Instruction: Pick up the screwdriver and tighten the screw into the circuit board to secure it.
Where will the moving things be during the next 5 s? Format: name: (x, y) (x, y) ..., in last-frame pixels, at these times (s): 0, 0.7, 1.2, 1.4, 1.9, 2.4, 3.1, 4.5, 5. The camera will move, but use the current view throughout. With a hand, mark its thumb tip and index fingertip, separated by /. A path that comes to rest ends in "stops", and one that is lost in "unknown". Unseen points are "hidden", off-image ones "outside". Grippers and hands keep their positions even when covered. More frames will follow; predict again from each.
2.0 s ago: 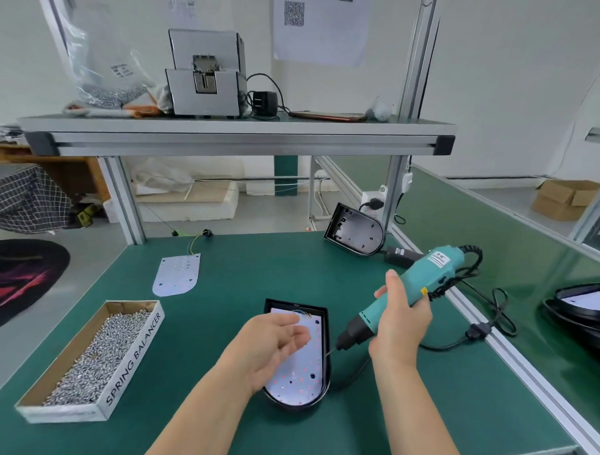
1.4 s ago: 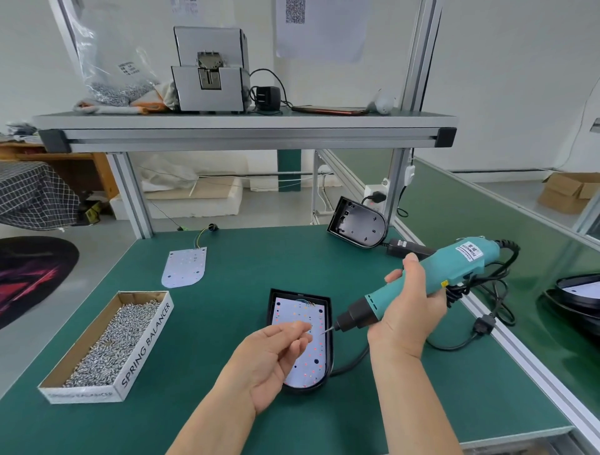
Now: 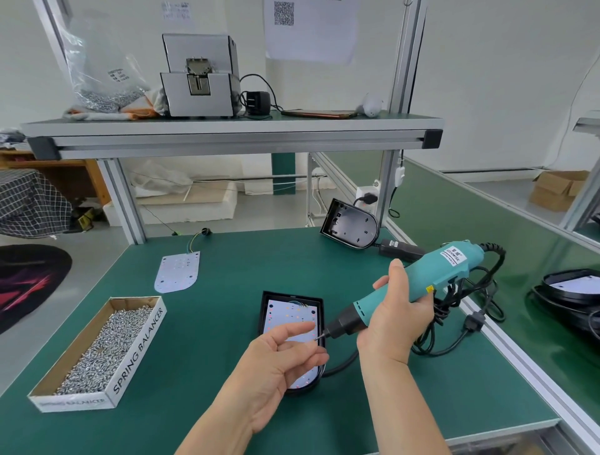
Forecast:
teal electric screwdriver: (410, 286) (347, 282) (332, 287) (328, 286) (314, 287) (391, 282) (402, 289) stops
small silver screw: (316, 340) (296, 361) (288, 364) (287, 364) (286, 367) hidden hidden hidden hidden
left hand: (313, 347)/(312, 332) (280, 345)/(259, 352) (279, 343)/(258, 353) (281, 341)/(256, 352) (282, 340)/(259, 354) (251, 319)/(244, 339) (263, 325)/(265, 346) (297, 344)/(306, 351) (296, 335)/(303, 342)
right hand: (396, 264)/(398, 278) (322, 271)/(327, 278) (309, 278)/(315, 287) (306, 278)/(311, 285) (293, 283)/(305, 296) (377, 259)/(379, 272) (391, 268)/(392, 279) (383, 259)/(383, 275) (388, 260)/(389, 275)

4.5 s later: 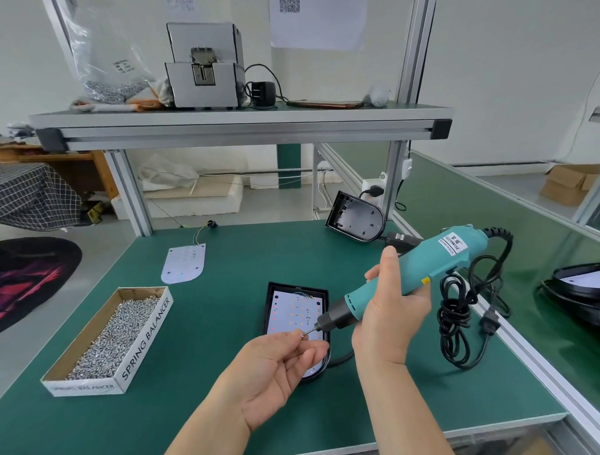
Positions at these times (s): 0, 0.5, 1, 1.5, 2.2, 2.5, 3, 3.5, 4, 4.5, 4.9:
teal electric screwdriver: (406, 275) (408, 278) (395, 258) (329, 227) (307, 234) (299, 234) (350, 211) (440, 287) (435, 300) stops
small silver screw: (306, 334) (309, 328) (299, 312) (284, 291) (274, 297) (273, 298) hidden hidden hidden hidden hidden
left hand: (302, 334)/(310, 341) (300, 326)/(308, 332) (296, 317)/(280, 299) (283, 319)/(272, 329) (283, 319)/(275, 326) (283, 319)/(271, 327) (283, 321)/(279, 329) (287, 321)/(284, 328) (282, 320)/(279, 327) (283, 318)/(278, 327) (275, 318)/(271, 327)
right hand: (389, 250)/(388, 266) (393, 251)/(394, 266) (385, 236)/(387, 248) (312, 216)/(316, 223) (290, 226)/(297, 232) (283, 230)/(294, 241) (336, 199)/(343, 211) (428, 270)/(446, 279) (426, 285)/(457, 283) (366, 308)/(374, 299) (299, 324)/(312, 335)

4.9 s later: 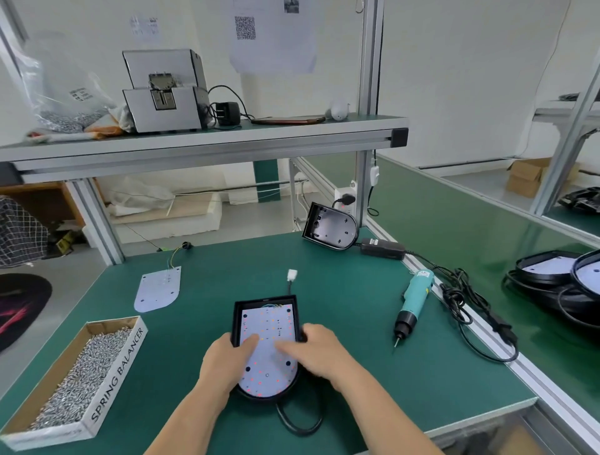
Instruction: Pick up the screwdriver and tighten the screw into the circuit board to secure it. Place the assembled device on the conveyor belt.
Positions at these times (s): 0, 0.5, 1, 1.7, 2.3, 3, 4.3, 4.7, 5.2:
black casing with fitted circuit board: (266, 347) (304, 291) hidden hidden hidden (508, 253) stops
black plastic casing: (330, 226) (330, 226) (330, 226) (330, 226) (330, 226) (330, 226) (314, 264) (293, 324) (286, 333)
left hand: (254, 336)/(251, 346) (220, 330)/(237, 342) unknown
right hand: (278, 340)/(293, 350) (321, 303)/(324, 295) unknown

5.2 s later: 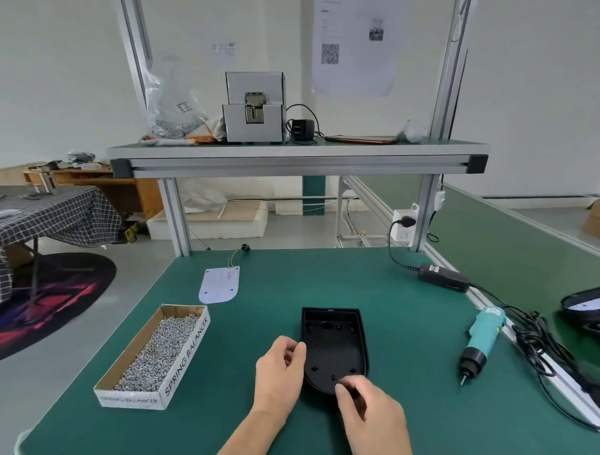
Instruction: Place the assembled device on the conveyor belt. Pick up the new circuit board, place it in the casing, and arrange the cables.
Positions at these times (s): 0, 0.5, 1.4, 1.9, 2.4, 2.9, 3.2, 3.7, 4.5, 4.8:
black plastic casing: (334, 348) (336, 353) (336, 353) (332, 344) (335, 350) (342, 360) (342, 360) (342, 360) (338, 335) (341, 349)
white LED circuit board with cable: (219, 284) hidden hidden (231, 264) (206, 255) (191, 247) (233, 251) (310, 326) (280, 320) (284, 326)

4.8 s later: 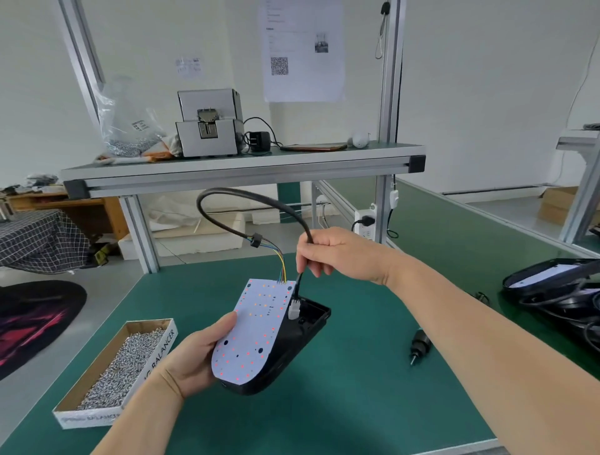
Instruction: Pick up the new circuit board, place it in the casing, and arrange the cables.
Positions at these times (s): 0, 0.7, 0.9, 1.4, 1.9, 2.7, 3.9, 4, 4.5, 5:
black plastic casing: (286, 340) (283, 308) (279, 308) (245, 278) (269, 348) (260, 336) (271, 304) (273, 307) (274, 311) (284, 317)
white LED circuit board with cable: (253, 330) (248, 305) (244, 310) (212, 284) (239, 349) (227, 356) (269, 352) (268, 354) (266, 363) (274, 368)
left hand: (234, 316)/(258, 322) (231, 298)/(259, 295) (226, 299)/(252, 295) (187, 284)/(212, 269) (226, 351)/(245, 342) (212, 347)/(236, 323) (257, 346)/(276, 340) (255, 347)/(271, 344) (254, 351)/(265, 355) (266, 360)/(278, 359)
right hand: (298, 244)/(302, 270) (309, 303)/(291, 288) (316, 294)/(316, 309) (368, 322)/(360, 326) (237, 228)/(250, 245) (262, 284)/(262, 279) (288, 283)/(293, 281) (286, 289)/(291, 285) (290, 289)/(290, 292) (295, 293)/(304, 299)

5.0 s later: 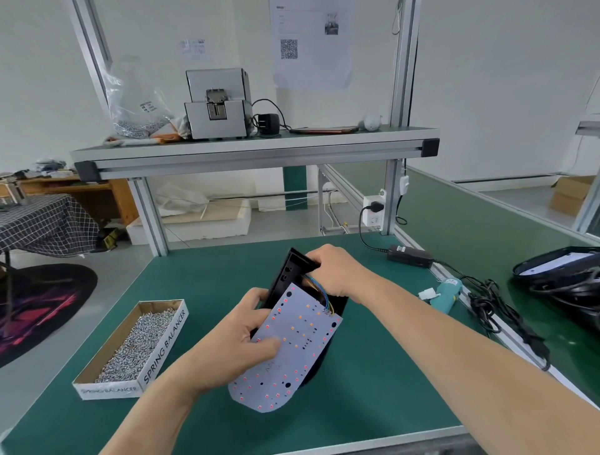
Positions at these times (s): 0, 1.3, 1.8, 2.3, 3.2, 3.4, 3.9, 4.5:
black plastic casing: (298, 296) (278, 327) (280, 332) (276, 336) (275, 324) (279, 328) (291, 344) (213, 336)
white LED circuit board with cable: (286, 347) (276, 329) (280, 332) (274, 335) (276, 324) (280, 330) (288, 343) hidden
left hand: (278, 339)/(290, 339) (261, 293)/(263, 303) (263, 294)/(273, 294) (273, 313)/(267, 300) (267, 298)/(265, 277) (262, 308)/(281, 280) (256, 309)/(268, 289) (233, 292)/(243, 278)
right hand: (305, 276)/(314, 282) (303, 287)/(296, 281) (293, 311)/(282, 309) (298, 317)/(290, 319) (290, 290)/(293, 291) (289, 304)/(288, 300) (283, 321)/(268, 298) (276, 286)/(271, 293)

